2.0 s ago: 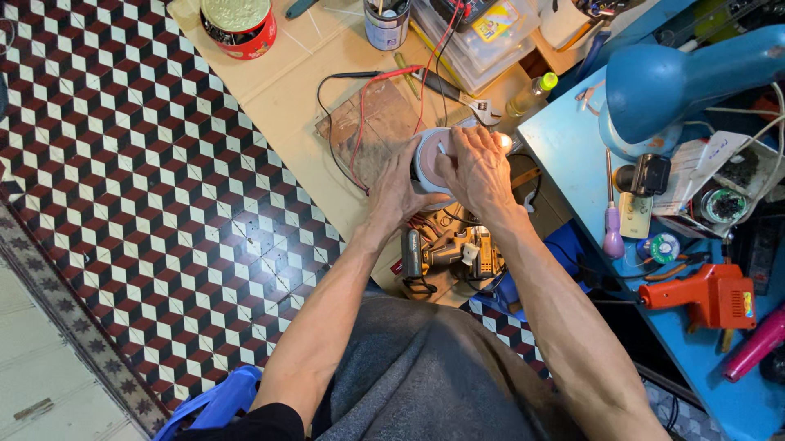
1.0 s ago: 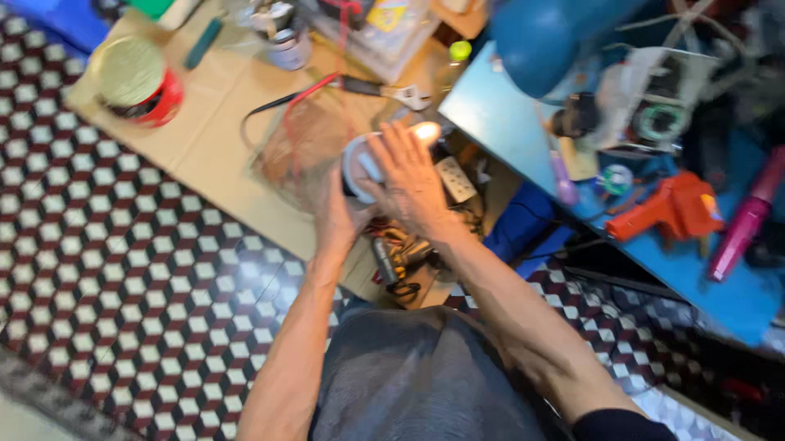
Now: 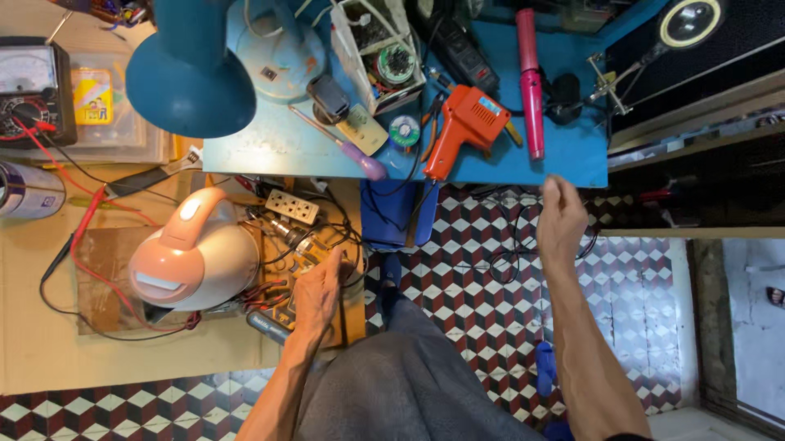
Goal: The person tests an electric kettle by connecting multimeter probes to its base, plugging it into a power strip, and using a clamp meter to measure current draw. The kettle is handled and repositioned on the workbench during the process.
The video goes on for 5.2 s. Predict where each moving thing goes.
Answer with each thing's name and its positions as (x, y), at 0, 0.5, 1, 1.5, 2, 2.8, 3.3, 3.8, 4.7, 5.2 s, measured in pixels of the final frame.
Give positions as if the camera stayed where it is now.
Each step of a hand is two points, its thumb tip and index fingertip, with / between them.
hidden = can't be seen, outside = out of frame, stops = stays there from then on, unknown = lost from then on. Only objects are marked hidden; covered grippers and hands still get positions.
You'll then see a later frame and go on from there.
blue and white clamp meter: hidden outside outside outside outside (366, 268) (383, 303) (395, 298) (403, 252) (386, 235)
left hand: (335, 256)/(343, 266) (365, 246)/(372, 249) (459, 153)/(463, 170) (505, 137)/(496, 154) (492, 127)/(489, 145) (334, 254)/(349, 241) (329, 271)/(340, 255) (348, 273)/(347, 256) (340, 216)/(331, 221) (345, 216)/(342, 222)
right hand: (548, 183)/(549, 177) (566, 27)/(576, 12) outside outside outside (392, 246)/(380, 228) (375, 307)/(365, 298) (385, 298)/(383, 297) (392, 262)/(391, 253) (375, 246)/(374, 240)

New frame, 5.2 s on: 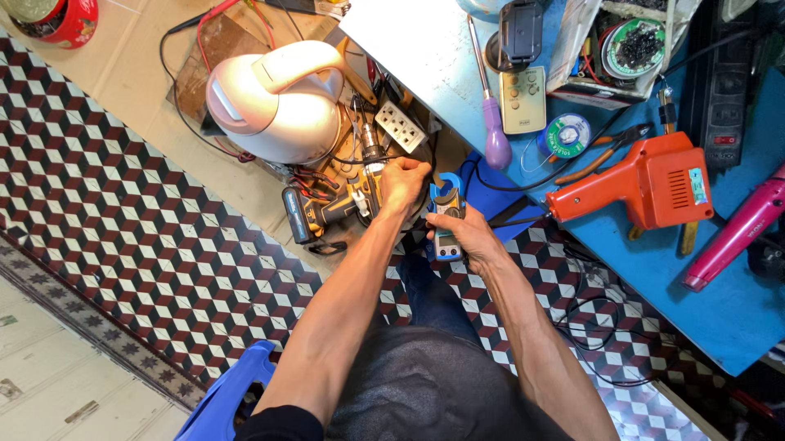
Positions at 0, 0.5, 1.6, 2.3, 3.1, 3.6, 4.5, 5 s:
blue and white clamp meter: (445, 217) (441, 204) (420, 193) (359, 209) (349, 205) stops
white power strip: (400, 126) (401, 133) (416, 129) (374, 141) stops
left hand: (426, 166)/(419, 168) (421, 163)/(422, 170) (402, 152)/(406, 140) (357, 249)/(351, 209) (343, 249)/(337, 205) (334, 242)/(336, 212) (338, 241)/(334, 211) (340, 249)/(334, 207)
right hand: (428, 217)/(432, 209) (423, 204)/(426, 196) (431, 192)/(418, 187) (356, 217)/(367, 205) (354, 222)/(345, 208) (367, 216)/(361, 204) (352, 206)/(362, 215) (394, 239)/(398, 243)

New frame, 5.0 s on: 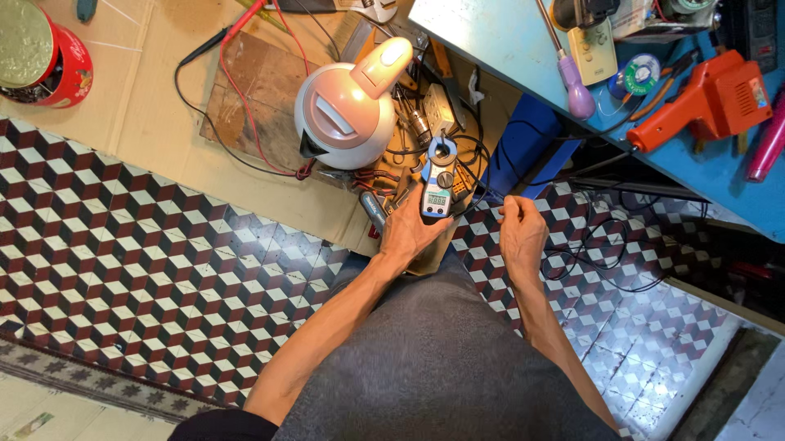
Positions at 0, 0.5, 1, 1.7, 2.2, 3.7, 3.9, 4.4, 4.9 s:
blue and white clamp meter: (438, 179) (450, 185) (450, 185) (450, 185) (450, 185) (468, 189) (462, 187) (467, 191) (463, 201)
white power strip: (439, 110) (439, 110) (447, 115) (474, 111) (487, 112) (470, 118) stops
white plug with dark cord: hidden hidden hidden hidden hidden hidden (479, 230) (490, 173) (466, 141)
left hand: (448, 222)/(426, 184) (421, 216)/(396, 192) (419, 221)/(402, 207) (428, 162)/(424, 146) (423, 160)/(416, 150) (479, 232)/(448, 188) (469, 229)/(441, 188) (473, 212)/(449, 178) (458, 134)/(456, 131)
right hand: (509, 198)/(504, 202) (519, 166)/(512, 167) (459, 114)/(468, 124) (488, 127)/(475, 127) (498, 133)/(485, 130) (471, 225)/(467, 229) (511, 219)/(511, 219) (492, 163)/(494, 150) (488, 133)/(491, 142)

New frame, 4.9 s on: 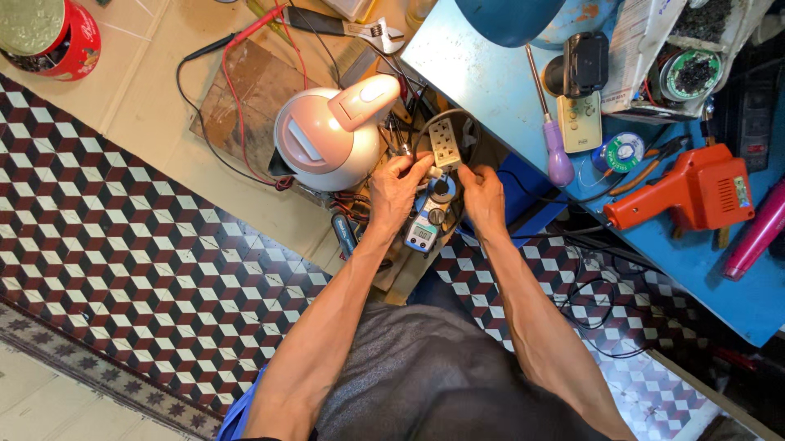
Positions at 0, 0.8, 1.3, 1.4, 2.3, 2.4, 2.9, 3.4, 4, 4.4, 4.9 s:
white power strip: (444, 143) (436, 142) (439, 150) (439, 151) (421, 149) (419, 160) (405, 158) stops
white plug with dark cord: (433, 170) (414, 142) (422, 132) (421, 133) (408, 138) (390, 145) stops
left hand: (427, 162)/(428, 158) (427, 142)/(423, 135) (418, 124)/(416, 121) (418, 122)/(414, 121) (425, 156)/(402, 126) (422, 193)/(400, 159) (361, 136)/(355, 86) (353, 127)/(354, 96) (355, 130)/(347, 90) (355, 154)/(292, 89) (352, 162)/(302, 88)
right hand: (464, 166)/(469, 174) (436, 151)/(450, 158) (441, 165)/(443, 159) (442, 168)/(444, 160) (427, 166)/(425, 166) (424, 168)/(423, 162) (468, 198)/(462, 191) (459, 243)/(454, 237) (458, 240)/(456, 232) stops

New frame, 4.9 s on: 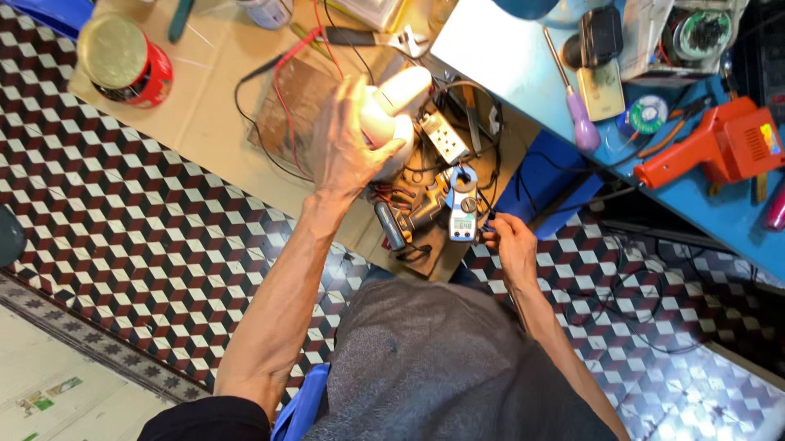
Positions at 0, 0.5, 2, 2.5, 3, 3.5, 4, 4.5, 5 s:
left hand: (401, 143)/(360, 76) (406, 119)/(422, 80) (407, 112)/(425, 75) (406, 112)/(417, 69) (405, 113)/(416, 65) (403, 120)/(400, 78) (403, 119)/(405, 80) (403, 121)/(408, 80) (404, 120)/(401, 80)
right hand: (499, 219)/(494, 214) (506, 225)/(503, 219) (500, 227)/(499, 221) (503, 227)/(501, 220) (499, 228)/(498, 221) (499, 220)/(494, 214) (513, 208)/(491, 203) stops

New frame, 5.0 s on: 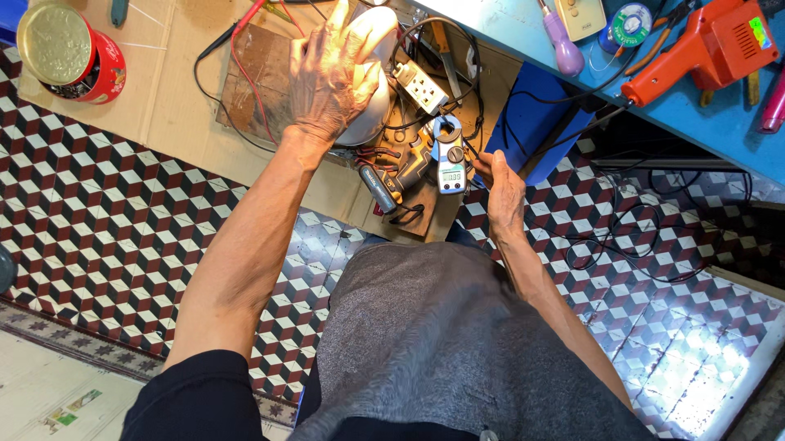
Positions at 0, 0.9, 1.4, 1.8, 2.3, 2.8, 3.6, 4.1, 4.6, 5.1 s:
blue and white clamp meter: (449, 154) (449, 154) (449, 154) (449, 154) (449, 154) (449, 154) (442, 154) (432, 131) stops
white plug with dark cord: (404, 72) (404, 72) (404, 72) (404, 72) (404, 72) (404, 72) (404, 72) (404, 72) (404, 69) (441, 57)
left hand: (376, 67)/(366, 19) (381, 73)/(356, 7) (385, 76)/(360, 11) (393, 70)/(368, 7) (392, 62)/(385, 13) (383, 53)/(390, 15) (407, 153)/(406, 148) (409, 136)/(410, 132) (418, 107)/(404, 103) (429, 93)/(423, 90)
right hand: (503, 154)/(481, 155) (502, 155)/(480, 156) (500, 155)/(479, 157) (500, 154)/(479, 156) (500, 154)/(481, 155) (505, 153)/(485, 153) (457, 134)/(459, 128) (455, 73)/(452, 77) (398, 71)/(404, 60) (425, 53)/(435, 57)

